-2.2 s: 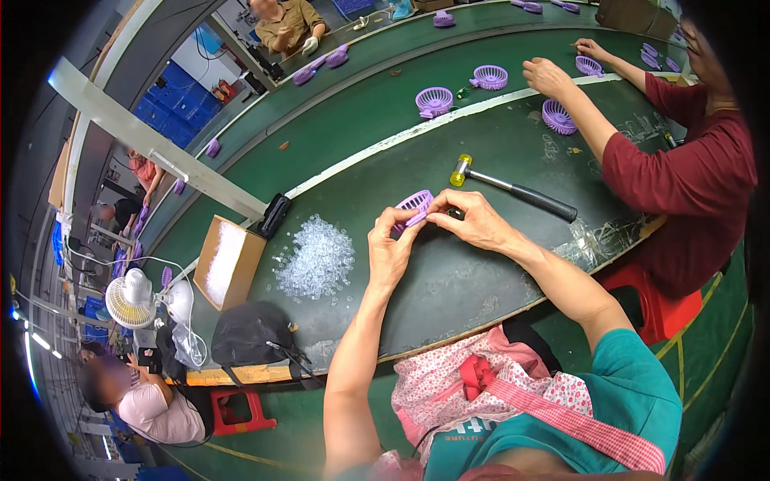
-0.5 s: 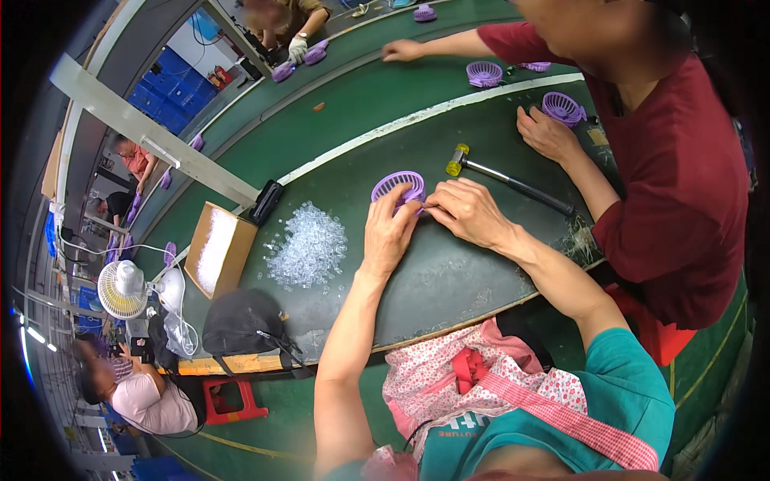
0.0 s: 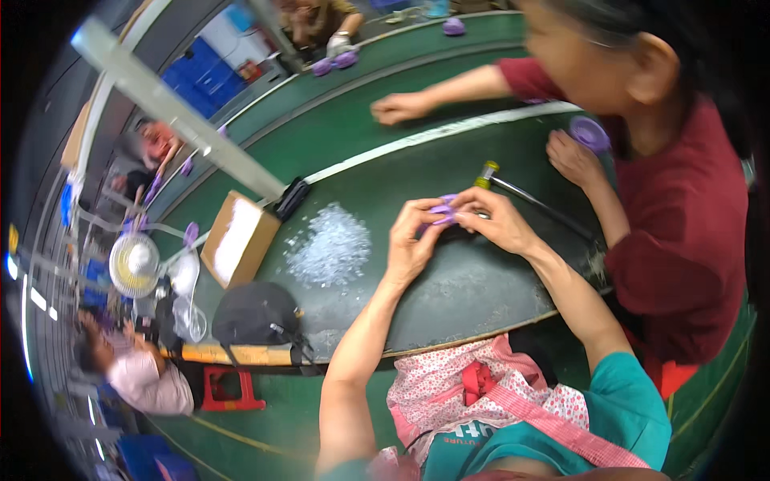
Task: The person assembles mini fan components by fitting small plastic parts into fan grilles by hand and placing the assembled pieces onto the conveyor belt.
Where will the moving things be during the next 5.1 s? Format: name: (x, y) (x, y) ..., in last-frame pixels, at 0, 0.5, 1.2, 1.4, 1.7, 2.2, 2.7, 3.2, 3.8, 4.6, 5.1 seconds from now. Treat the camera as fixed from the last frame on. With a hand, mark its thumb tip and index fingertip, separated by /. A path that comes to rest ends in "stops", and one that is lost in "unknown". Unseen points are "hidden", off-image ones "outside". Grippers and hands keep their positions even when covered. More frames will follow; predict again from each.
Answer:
purple fan grille with wired circuit board: (444, 210) (449, 221) (456, 235) (458, 228) (459, 228) (442, 197) (457, 195) stops
curved brown snack piece: hidden hidden hidden hidden hidden (510, 231) (499, 226) (488, 220) (501, 241) (536, 303) hidden
brown snack piece: hidden hidden hidden hidden hidden (521, 248) (521, 248) (520, 251) (602, 226) (669, 203) (672, 205)
left hand: (446, 223)/(444, 215) (462, 221)/(448, 198) (452, 226)/(449, 217) (446, 213)/(446, 199) (450, 213)/(446, 199) (445, 226)/(453, 200) (492, 243)/(519, 228) (486, 214)/(486, 210) (480, 212)/(481, 207) (535, 287)/(537, 280) (463, 388)/(452, 394)
right hand: (460, 219)/(454, 209) (475, 214)/(470, 209) (463, 220)/(460, 216) (466, 202)/(462, 199) (466, 205)/(460, 200) (494, 171)/(488, 160) (508, 162)/(502, 152) (524, 244)/(521, 228) (628, 198)/(631, 192) (670, 205)/(675, 200) (661, 195)/(668, 180)

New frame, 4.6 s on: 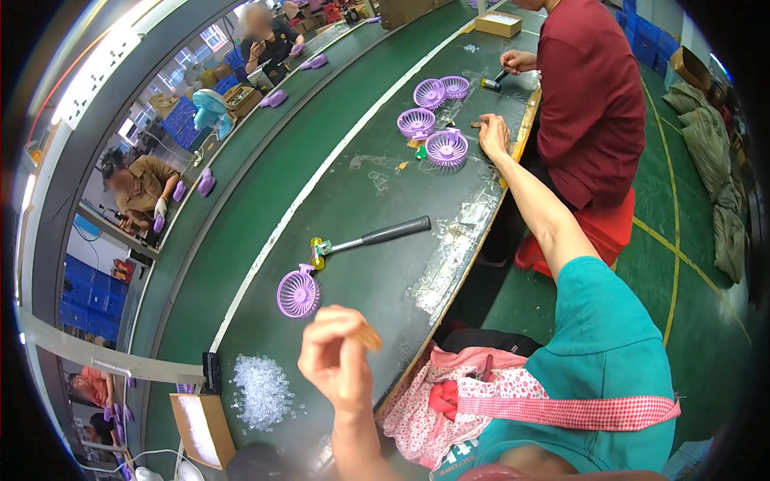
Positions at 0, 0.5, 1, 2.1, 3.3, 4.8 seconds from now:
purple fan grille with wired circuit board: (298, 293) (298, 293) (295, 292) (283, 309) (290, 304) (298, 305)
brown snack piece: (476, 124) (446, 170) (391, 250) stops
left hand: (357, 328)/(352, 323) (353, 439)/(358, 446) (329, 303)/(302, 283) (308, 311)/(301, 303) (305, 303)/(300, 297) (314, 312)/(306, 309)
right hand: (481, 124)/(482, 115) (456, 130)/(451, 114) (320, 269)/(308, 262) (314, 300)/(309, 290) (320, 298)/(322, 293) (313, 302)/(312, 298)

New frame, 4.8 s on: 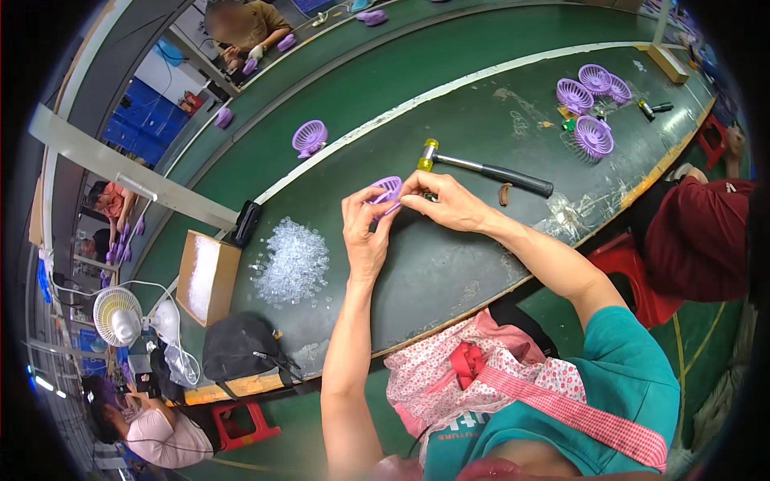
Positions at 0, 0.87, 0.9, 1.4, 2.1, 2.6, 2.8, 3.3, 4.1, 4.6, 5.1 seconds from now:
purple fan grille with wired circuit board: (385, 196) (387, 205) (386, 206) (406, 223) (403, 226) (399, 227) (402, 227) (401, 227) (400, 236) (397, 240) (491, 195)
yellow-headed mallet with black handle: (485, 170) (485, 170) (485, 170) (485, 170) (485, 170) (475, 166) (476, 151) (437, 153) (479, 168) stops
left hand: (396, 211)/(390, 204) (399, 210)/(391, 206) (399, 210)/(392, 206) (398, 198)/(388, 194) (418, 250)/(405, 229) (414, 250)/(403, 230) (416, 248)/(404, 228) (415, 248)/(403, 228) (320, 228)/(316, 226) (357, 215)/(354, 204) (386, 210)/(385, 199)
right hand: (404, 201)/(403, 197) (404, 204)/(402, 196) (404, 202)/(402, 194) (405, 189)/(404, 186) (411, 199)/(407, 193) (489, 162)/(486, 149) (470, 157)/(468, 148) (444, 181)/(430, 157) (430, 196)/(410, 185) (399, 207)/(396, 201) (494, 154)/(487, 154)

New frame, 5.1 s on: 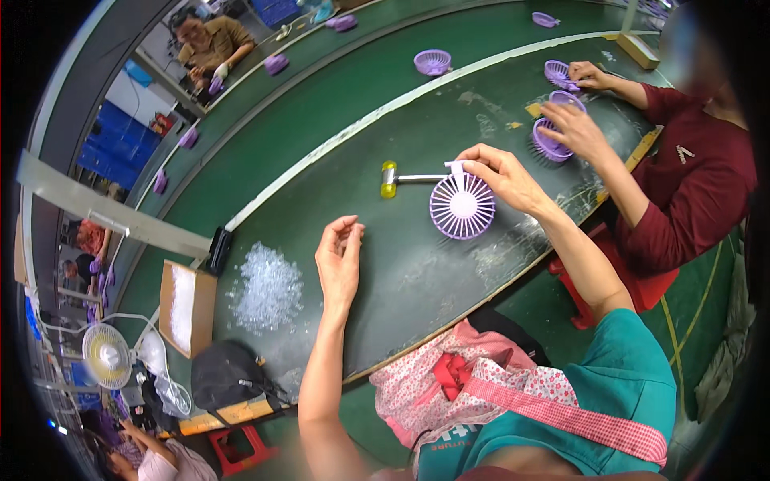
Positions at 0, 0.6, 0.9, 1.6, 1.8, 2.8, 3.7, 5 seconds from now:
purple fan grille with wired circuit board: (462, 206) (500, 251) (501, 251) (494, 259) (493, 262) (374, 222) (371, 259) (365, 249)
purple fan grille with wired circuit board: (551, 139) (551, 139) (551, 139) (536, 132) (492, 140) (470, 151) stops
brown snack piece: (460, 202) (460, 191) (484, 150) hidden hidden hidden hidden hidden
left hand: (357, 229)/(355, 218) (438, 201)/(440, 193) (458, 158)/(463, 148) (509, 151)/(507, 156) (468, 153)/(463, 154) (385, 238)/(382, 221) (337, 222)/(342, 213) (353, 227)/(349, 218)
right hand: (463, 164)/(455, 164) (498, 212)/(486, 213) (502, 213)/(490, 214) (500, 223)/(486, 221) (497, 225)/(485, 225) (368, 193)/(357, 197) (367, 221)/(364, 218) (367, 221)/(360, 213)

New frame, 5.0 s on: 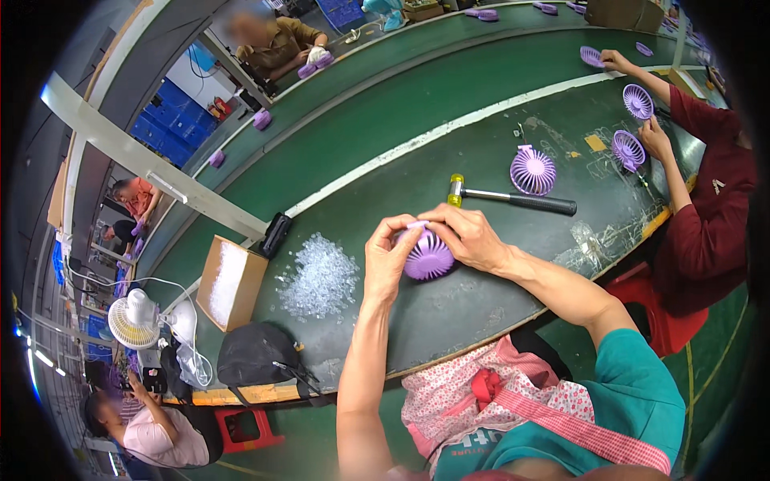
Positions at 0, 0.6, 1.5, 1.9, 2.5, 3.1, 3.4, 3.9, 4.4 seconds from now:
purple fan grille with wired circuit board: (425, 253) (416, 228) (411, 204) (392, 204) (395, 207) (397, 210) (402, 205) (400, 139) (420, 120)
left hand: (417, 230)/(413, 221) (415, 234)/(408, 224) (387, 220)/(375, 204) (384, 216)/(368, 192) (391, 221)/(374, 198) (399, 225)/(383, 203) (401, 217)/(383, 198) (286, 223)/(277, 211) (283, 224)/(284, 226)
right hand: (431, 225)/(425, 217) (432, 227)/(434, 219) (435, 206)/(434, 199) (428, 234)/(425, 230) (428, 240)/(426, 233) (429, 245)/(417, 229) (429, 240)/(419, 224) (412, 170)/(411, 157) (451, 192)/(447, 162)

